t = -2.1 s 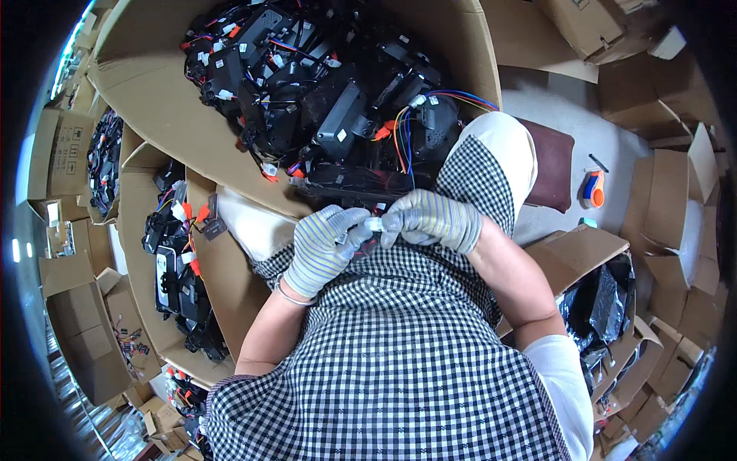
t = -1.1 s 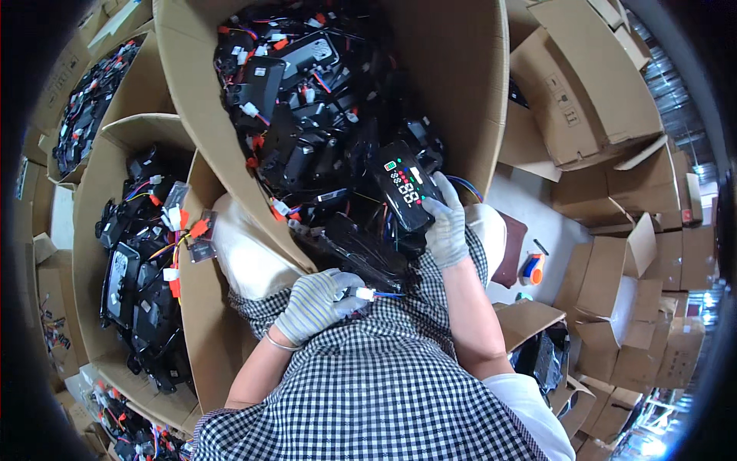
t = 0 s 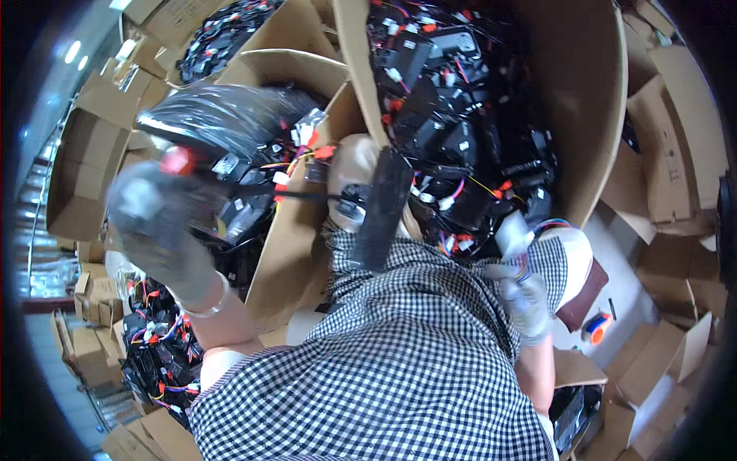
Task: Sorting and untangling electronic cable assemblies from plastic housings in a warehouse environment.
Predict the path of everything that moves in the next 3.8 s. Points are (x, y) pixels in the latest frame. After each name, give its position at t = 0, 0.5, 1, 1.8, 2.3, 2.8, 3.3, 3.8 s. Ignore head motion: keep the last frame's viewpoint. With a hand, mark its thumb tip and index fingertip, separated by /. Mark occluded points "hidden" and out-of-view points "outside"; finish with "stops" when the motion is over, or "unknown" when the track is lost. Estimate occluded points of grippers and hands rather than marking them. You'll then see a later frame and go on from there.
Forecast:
multicolored test cable with white connector: (532, 234) (650, 275) (627, 299) (590, 329) (611, 326) (590, 342) (594, 265) (539, 189)
black display unit with wires: (382, 207) (248, 203) (255, 199) stops
black display unit with wires: (219, 115) (210, 147) hidden hidden hidden hidden hidden hidden
black display unit with wires: hidden hidden hidden hidden (491, 123) (478, 101) (492, 132) (531, 88)
left hand: (168, 176)/(156, 170) (223, 156)/(210, 153) (415, 185)/(419, 180) (448, 189)/(446, 188) (489, 92)/(485, 85) (465, 102)/(460, 96) (502, 164)/(488, 167) (509, 88)/(504, 83)
right hand: (508, 286)/(490, 272) (670, 286)/(670, 254) unknown

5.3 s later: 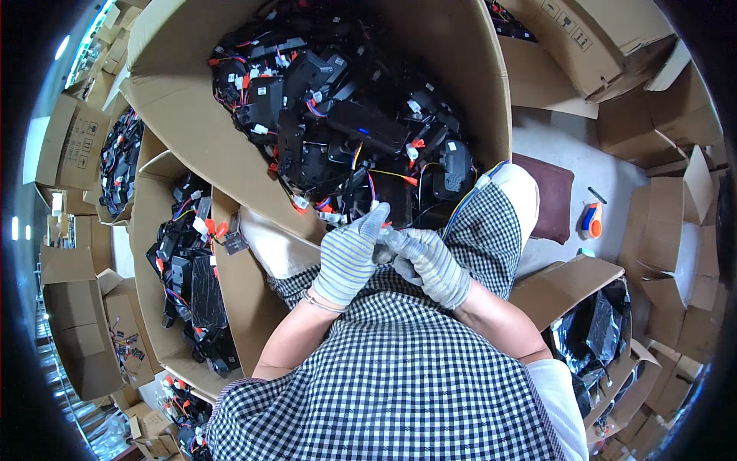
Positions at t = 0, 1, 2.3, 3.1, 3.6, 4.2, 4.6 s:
multicolored test cable with white connector: (458, 210) (436, 205) (428, 158) (446, 165) (422, 171) (428, 173) (430, 174)
black display unit with wires: (368, 124) (346, 187) (358, 184) (343, 225) hidden hidden hidden
black display unit with wires: hidden hidden (271, 109) (325, 92) (360, 135) (367, 138) (367, 140)
left hand: (383, 240)/(383, 205) (275, 260)/(265, 239) (324, 222)/(355, 213) (242, 231)/(256, 207) (325, 211)/(330, 202) (351, 232)/(352, 230) (358, 235)/(364, 234)
right hand: (395, 231)/(384, 259) (430, 147)/(416, 158) (328, 78)/(310, 89) (423, 96)/(402, 91) (391, 176)/(378, 191) (387, 226)/(388, 222) (386, 235)/(383, 232)

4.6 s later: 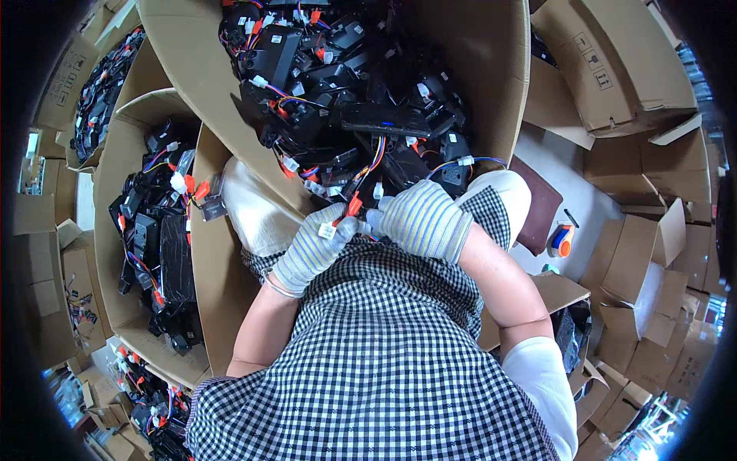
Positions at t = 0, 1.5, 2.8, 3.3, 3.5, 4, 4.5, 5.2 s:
multicolored test cable with white connector: (443, 169) (451, 136) (427, 187) (422, 216) (423, 180) (482, 179) (460, 176) (418, 173)
black display unit with wires: hidden (401, 204) (396, 197) (382, 227) (369, 196) (404, 226) (389, 229) (374, 244)
black display unit with wires: (386, 119) (330, 142) (332, 146) (344, 167) (336, 158) (362, 162) (330, 168) (306, 158)
left hand: (358, 219)/(360, 218) (294, 230)/(314, 199) (368, 257)/(369, 254) (328, 296)/(325, 281) (319, 309)/(321, 273) (290, 240)/(309, 236) (301, 246)/(324, 229) (258, 200)/(281, 183)
right hand: (386, 223)/(381, 219) (369, 152)/(370, 140) (372, 277)/(377, 276) (329, 300)/(338, 294) (348, 233)/(346, 237) (359, 106)/(354, 99) (382, 153)/(385, 150) (362, 218)/(358, 205)

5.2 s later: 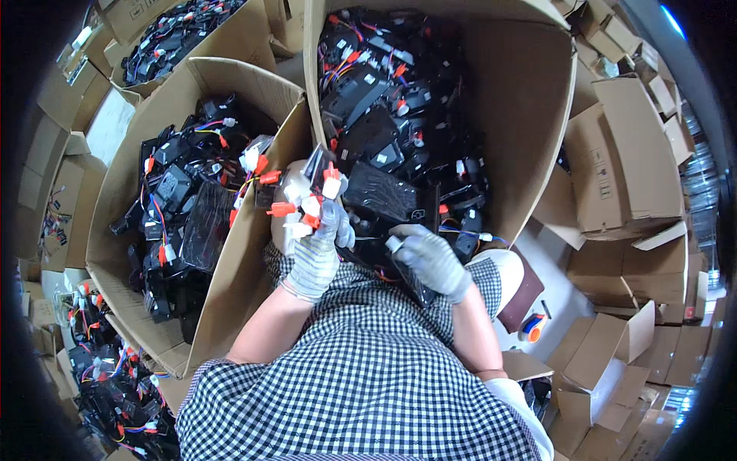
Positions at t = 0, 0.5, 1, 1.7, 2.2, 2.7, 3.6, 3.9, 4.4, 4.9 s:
multicolored test cable with white connector: (451, 233) (479, 265) (467, 259) (466, 257) (467, 255) (469, 254) (464, 266) (446, 270) (429, 253) (429, 257)
black display unit with wires: (412, 277) (411, 287) (426, 235) (423, 236) (422, 238) (421, 238) (418, 272) (273, 174) (192, 116) (180, 173)
black display unit with wires: (380, 190) (394, 203) (390, 197) (385, 199) (384, 200) (386, 197) (404, 232) (256, 195) (198, 181) hidden
black display unit with wires: hidden hidden hidden hidden hidden hidden hidden hidden (280, 191) (295, 231)
left hand: (331, 207)/(344, 201) (343, 238)/(338, 209) (352, 273)/(348, 264) (343, 280)/(349, 273) (346, 278)/(344, 269) (355, 284)/(348, 276) (154, 149)/(173, 121) unknown
right hand: (395, 255)/(394, 244) (381, 253)/(384, 255) (376, 275)/(373, 275) (370, 283)/(363, 279) (369, 285)/(363, 284) (385, 290)/(380, 288) (548, 280)/(537, 271) (487, 247)/(471, 246) (324, 252)/(332, 240) (340, 256)/(346, 251)

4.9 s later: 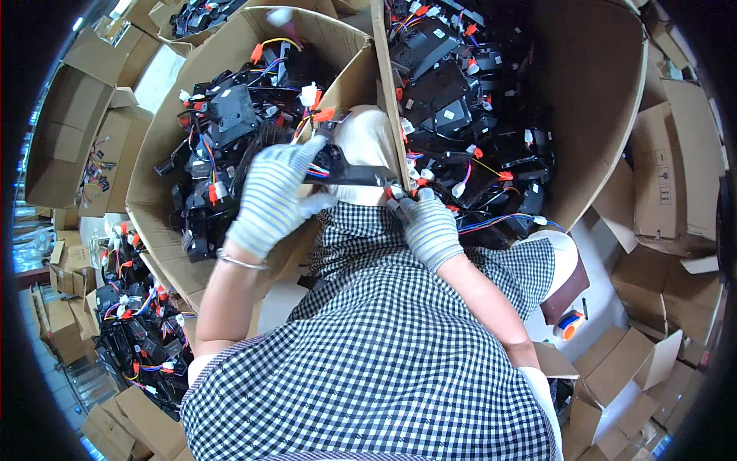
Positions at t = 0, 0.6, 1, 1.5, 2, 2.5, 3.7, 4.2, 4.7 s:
multicolored test cable with white connector: (489, 222) (547, 218) (570, 227) (539, 217) (504, 207) (529, 227) (519, 218) (502, 196) (562, 196)
black display unit with wires: (351, 175) (485, 161) (501, 156) (558, 150) (496, 172) (505, 159) (503, 165) (495, 169) (499, 170)
black display unit with wires: hidden hidden hidden hidden hidden (440, 99) (440, 99) (440, 99) (444, 138)
left hand: (318, 186)/(321, 138) (443, 158)/(456, 154) (463, 165)/(461, 158) (452, 209)/(461, 174) (411, 182)/(417, 155) (435, 212)/(439, 204) (436, 256)/(441, 231) (419, 223)/(432, 216) (468, 235)/(487, 201)
right hand: (397, 207)/(403, 203) (526, 194)/(511, 181) (540, 226)/(523, 201) (579, 184)/(572, 174) (522, 157)/(523, 167) (468, 224)/(465, 230) (455, 239)/(452, 246) (399, 115)/(396, 120) (544, 218)/(515, 219)

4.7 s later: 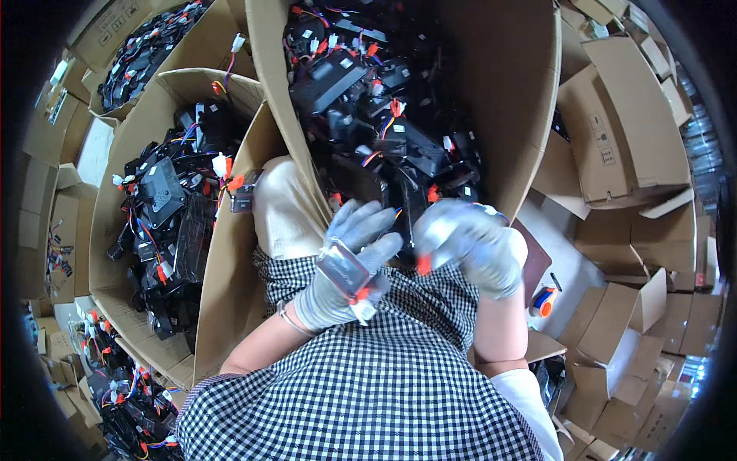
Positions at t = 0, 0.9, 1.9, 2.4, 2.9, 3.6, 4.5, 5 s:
multicolored test cable with white connector: (478, 214) (457, 251) (462, 247) (474, 304) (453, 228) (460, 245) (407, 262) (415, 265)
black display unit with wires: (412, 202) (420, 211) (416, 202) (415, 207) (395, 247) hidden hidden hidden
black display unit with wires: (357, 179) (348, 207) (351, 210) (363, 210) (358, 221) (363, 196) (353, 217) (359, 218)
black display unit with wires: hidden hidden hidden hidden (378, 194) (445, 249) stops
left hand: (394, 271)/(405, 235) (385, 261)/(388, 240) (441, 279)/(436, 264) (496, 281)/(496, 267) (361, 328)/(384, 323) (356, 245)/(361, 217) (366, 285)/(367, 270) (367, 311)/(368, 300)
right hand: (461, 243)/(436, 247) (432, 252)/(411, 268) (467, 267)/(458, 281) (518, 284)/(502, 284) (357, 173)/(353, 171) (374, 280)/(365, 264) (392, 291)/(391, 290) (384, 312)/(387, 309)

